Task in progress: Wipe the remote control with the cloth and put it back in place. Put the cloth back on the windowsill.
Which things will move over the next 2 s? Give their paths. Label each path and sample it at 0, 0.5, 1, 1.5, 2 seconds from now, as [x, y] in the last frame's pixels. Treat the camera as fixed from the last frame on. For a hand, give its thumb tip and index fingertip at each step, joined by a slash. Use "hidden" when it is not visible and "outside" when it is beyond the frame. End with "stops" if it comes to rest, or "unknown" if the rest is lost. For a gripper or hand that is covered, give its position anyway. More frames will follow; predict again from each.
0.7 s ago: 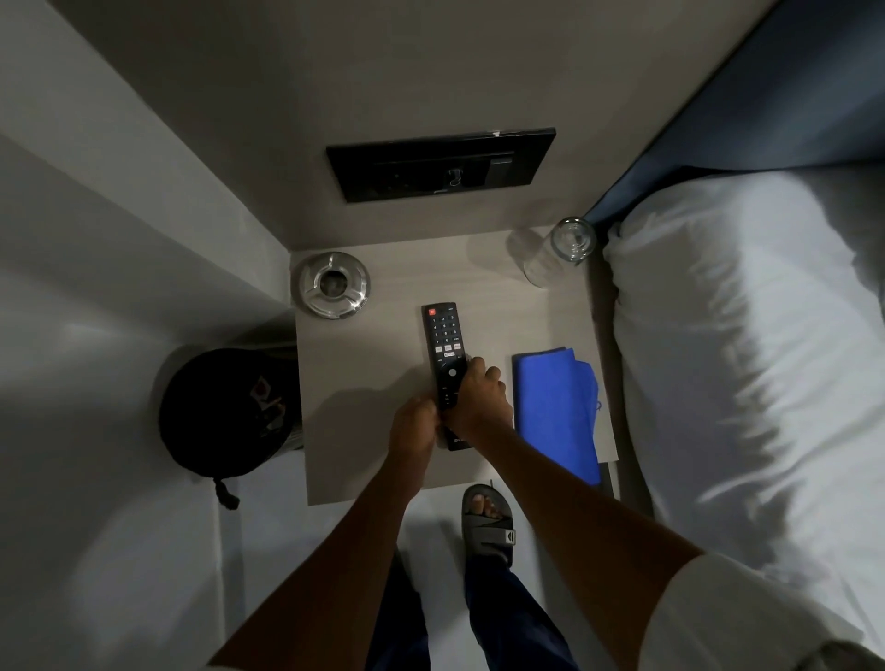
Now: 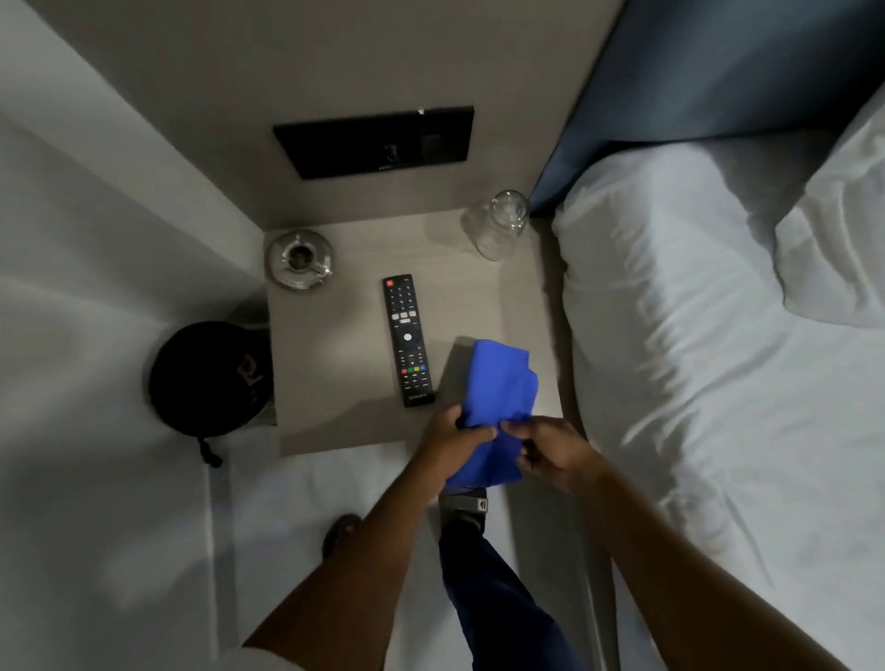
blue cloth: [495, 411] [274, 649] outside outside outside
left hand: [493, 434]/[483, 418] outside/[247, 628] outside outside outside
right hand: [499, 432]/[516, 437] [320, 534]/[325, 505] outside outside outside

